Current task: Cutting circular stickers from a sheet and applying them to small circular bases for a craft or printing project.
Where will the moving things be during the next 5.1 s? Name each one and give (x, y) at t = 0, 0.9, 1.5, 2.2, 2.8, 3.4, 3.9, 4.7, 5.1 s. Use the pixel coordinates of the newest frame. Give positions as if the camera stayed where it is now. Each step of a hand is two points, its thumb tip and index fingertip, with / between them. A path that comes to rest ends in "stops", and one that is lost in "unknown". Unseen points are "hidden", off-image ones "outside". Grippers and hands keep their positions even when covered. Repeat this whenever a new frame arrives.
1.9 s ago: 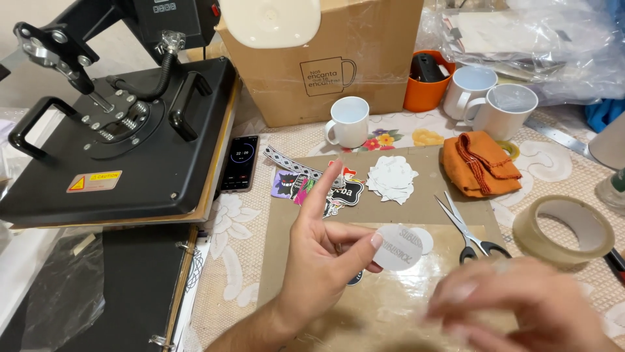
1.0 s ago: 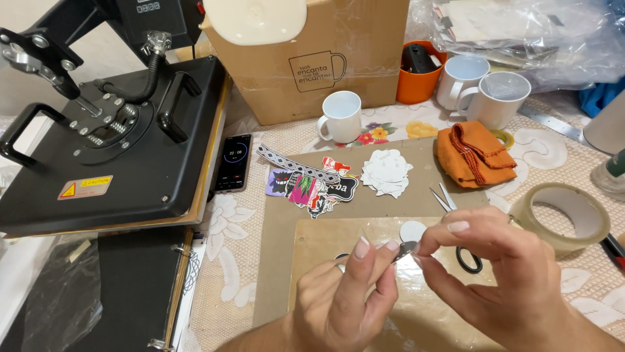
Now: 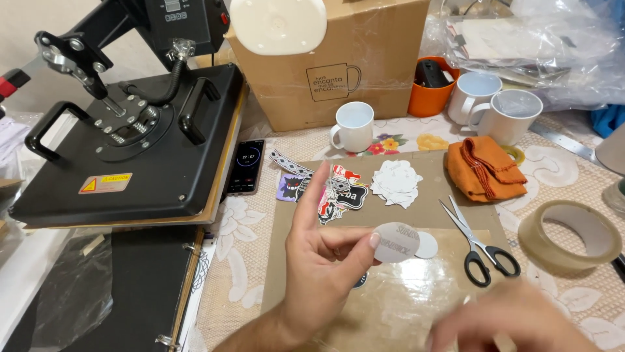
round black label sticker: (395, 242) (411, 267) (419, 264) (419, 266) (395, 241) (389, 273) stops
small piece of clear tape: hidden hidden hidden hidden hidden (418, 216) (434, 197) (429, 224) (406, 210)
left hand: (379, 239)/(321, 169) (398, 273)/(332, 208) (403, 273)/(348, 207) (404, 280)/(345, 231) (381, 255)/(384, 227) (402, 237)/(413, 220) (414, 230)/(430, 201) (411, 233)/(414, 222) (399, 211)/(395, 214)
right hand: (438, 340)/(443, 331) (417, 279)/(422, 281) (422, 281)/(430, 284) (418, 275)/(432, 282) (433, 232)/(436, 233) (437, 230)/(425, 222) (438, 216)/(438, 201) (452, 238)/(447, 231) (455, 220)/(455, 185)

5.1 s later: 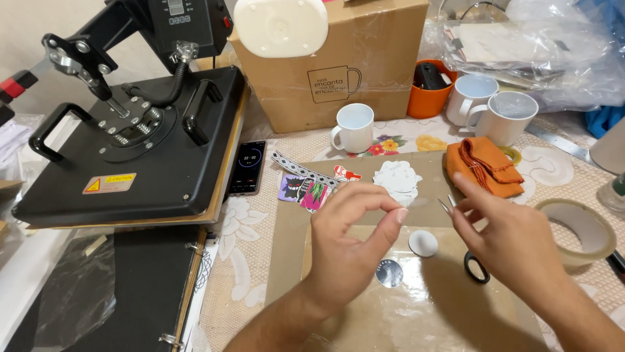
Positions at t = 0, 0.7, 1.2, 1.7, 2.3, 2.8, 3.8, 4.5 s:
black-handled scissors: (466, 235) (474, 234) (463, 280) (461, 273) (445, 245) (444, 248) (457, 218) (457, 218)
small piece of clear tape: (408, 209) (407, 210) (443, 224) (443, 224) (416, 216) (411, 222) (439, 239) hidden
left hand: (401, 210)/(398, 213) (402, 214)/(401, 213) (429, 229)/(434, 225) (433, 229)/(436, 227) (407, 214)/(374, 147) (409, 216)/(401, 157) (439, 238)/(424, 175) (426, 261)/(405, 195)
right hand: (455, 221)/(454, 186) (480, 258)/(483, 237) (434, 323)/(443, 276) (428, 314)/(442, 279) (449, 248)/(458, 246) (449, 255)/(454, 247) (445, 251)/(438, 246) (430, 238)/(438, 248)

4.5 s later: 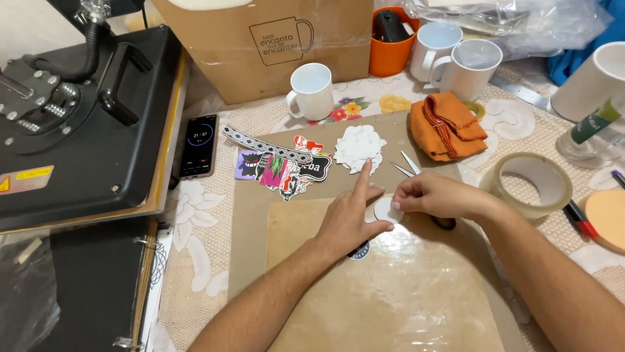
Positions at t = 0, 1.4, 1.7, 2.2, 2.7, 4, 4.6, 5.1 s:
stack of round stickers: (388, 210) (384, 203) (380, 193) (375, 193) (371, 191) (381, 215) (383, 221) (383, 220)
left hand: (393, 228)/(369, 161) (389, 228)/(352, 151) (374, 207)/(350, 152) (370, 204)/(354, 152) (366, 205)/(351, 145) (387, 247)/(341, 136) (389, 254)/(345, 138) (387, 253)/(344, 139)
right hand: (395, 204)/(404, 213) (388, 202)/(396, 206) (380, 194)/(387, 199) (378, 195)/(385, 198) (379, 191)/(398, 183) (387, 241)/(398, 209) stops

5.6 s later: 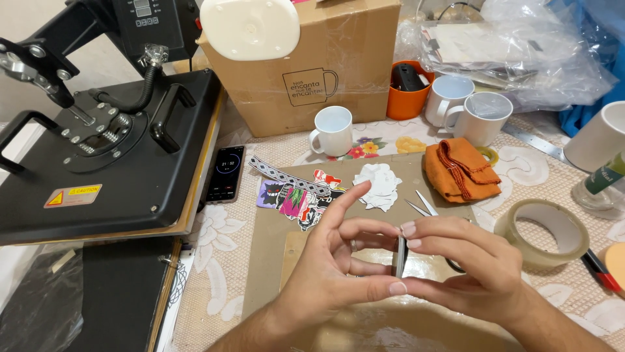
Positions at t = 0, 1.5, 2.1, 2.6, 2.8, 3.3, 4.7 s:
round black Provenzal sticker: hidden hidden (414, 270) (424, 256) (395, 209) hidden (389, 244)
stack of round stickers: (400, 256) (391, 251) (378, 246) (366, 230) (366, 242) (386, 280) (417, 292)
left hand: (400, 287)/(368, 182) (382, 272)/(390, 196) (364, 256)/(382, 185) (347, 244)/(366, 169) (340, 249)/(374, 176) (361, 289)/(401, 231) (406, 314)/(405, 209)
right hand: (399, 283)/(416, 244) (402, 264)/(403, 252) (453, 281)/(437, 274) (444, 280)/(439, 266) (401, 239)/(401, 228) (457, 220)/(441, 205) (474, 237)/(473, 237)

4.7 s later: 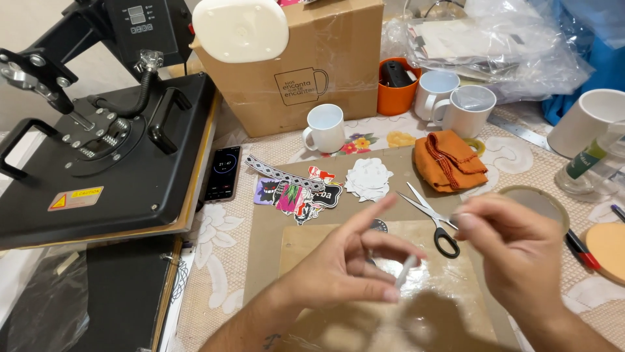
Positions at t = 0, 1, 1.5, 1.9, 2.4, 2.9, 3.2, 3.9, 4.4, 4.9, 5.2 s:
round black label sticker: (361, 268) (361, 268) (361, 268) (361, 268) (361, 268) (361, 268) (361, 268) (361, 268) (361, 268) (340, 253) (309, 239)
round black Pimenta sticker: (331, 271) (331, 271) (331, 271) (331, 271) hidden hidden hidden hidden hidden (314, 260) hidden
stack of round stickers: (405, 272) (384, 245) (433, 223) (448, 238) (416, 230) (404, 228) (405, 229) (407, 231) (413, 222) (424, 208) (416, 212)
round white-backed sticker: hidden hidden (380, 240) (422, 306) (414, 311) stops
left hand: (393, 291)/(393, 196) (382, 265)/(385, 219) (380, 264)/(390, 212) (415, 323)/(435, 294) (398, 257)/(400, 203) (407, 254)/(408, 208) (406, 253)/(408, 203) (405, 251)/(407, 205) (390, 265)/(391, 211) (346, 320)/(341, 266) (338, 297)/(312, 246)
right hand: (458, 219)/(457, 219) (385, 275)/(414, 211) (438, 264)/(467, 170) (461, 280)/(466, 170) (418, 266)/(437, 180) (403, 254)/(423, 194) (408, 259)/(426, 189) (413, 260)/(426, 183) (419, 254)/(432, 171) (426, 248)/(444, 162) (420, 249)/(433, 163)

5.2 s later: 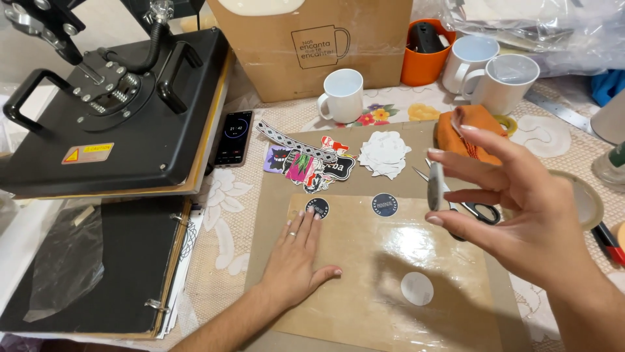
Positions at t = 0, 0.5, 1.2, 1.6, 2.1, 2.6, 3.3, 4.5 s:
round black Provenzal sticker: (384, 204) (391, 206) (391, 193) (415, 249) (373, 233) (308, 224) hidden (299, 227)
stack of round stickers: (436, 187) (445, 192) (457, 189) (489, 177) (491, 179) (459, 188) (444, 202) (442, 197)
left hand: (343, 268)/(320, 216) (384, 217)/(401, 189) (379, 213)/(376, 194) (383, 249)/(386, 249) (345, 256)/(344, 246) (302, 223)/(300, 219) (450, 237)/(418, 211) (447, 226)/(437, 208)
right hand: (435, 226)/(461, 134) (442, 232)/(471, 136) (454, 228)/(488, 125) (483, 220)/(541, 111) (482, 222)/(539, 115) (456, 228)/(487, 126) (437, 242)/(475, 159) (442, 238)/(475, 156)

